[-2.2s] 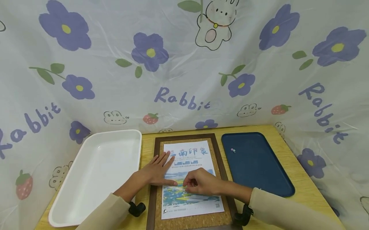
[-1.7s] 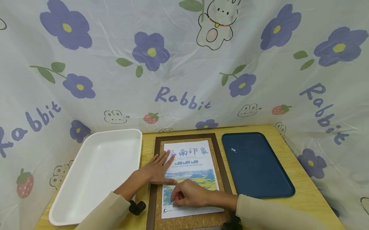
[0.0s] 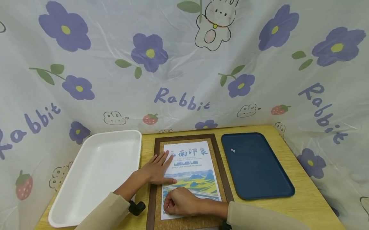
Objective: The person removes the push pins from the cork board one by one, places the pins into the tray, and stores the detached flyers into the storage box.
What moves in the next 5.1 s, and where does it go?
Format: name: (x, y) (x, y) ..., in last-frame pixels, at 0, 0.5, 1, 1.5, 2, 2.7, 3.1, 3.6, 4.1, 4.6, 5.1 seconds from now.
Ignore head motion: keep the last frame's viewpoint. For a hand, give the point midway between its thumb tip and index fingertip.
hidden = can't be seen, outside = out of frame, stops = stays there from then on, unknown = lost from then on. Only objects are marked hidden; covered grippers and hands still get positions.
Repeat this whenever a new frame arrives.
black push pin: (165, 212) (165, 212) (165, 213) (165, 213) (165, 213) (169, 203) (176, 194) (183, 184) (189, 177) (194, 170) (202, 165)
right hand: (161, 208) (161, 208) (162, 208) (162, 209) (162, 210) (166, 200) (172, 191) (179, 182) (185, 176) (191, 169) (198, 164)

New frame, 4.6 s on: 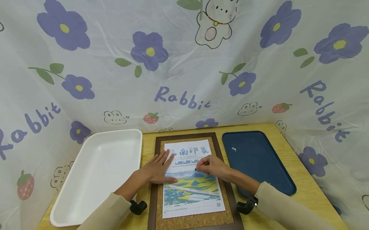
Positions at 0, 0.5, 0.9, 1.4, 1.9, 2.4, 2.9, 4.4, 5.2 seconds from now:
black push pin: (195, 169) (203, 164) (210, 161) (220, 159) (228, 157) (236, 154) (237, 153) hidden (236, 152)
right hand: (192, 168) (199, 163) (206, 160) (216, 158) (223, 156) (229, 153) (232, 153) (218, 147) (205, 155)

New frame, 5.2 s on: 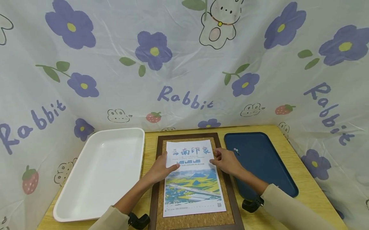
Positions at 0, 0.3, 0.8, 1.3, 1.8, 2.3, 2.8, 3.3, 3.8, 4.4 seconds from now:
paper flyer with landscape print: (192, 176) (192, 176) (192, 175) (192, 175) (192, 173) (183, 169) (162, 164) (137, 163) (119, 164) hidden
left hand: (171, 156) (169, 157) (168, 158) (170, 162) (168, 161) (159, 156) (139, 152) (115, 151) (99, 150) unknown
right hand: (206, 155) (206, 155) (206, 157) (205, 158) (204, 155) (196, 149) (178, 146) (155, 143) (138, 146) unknown

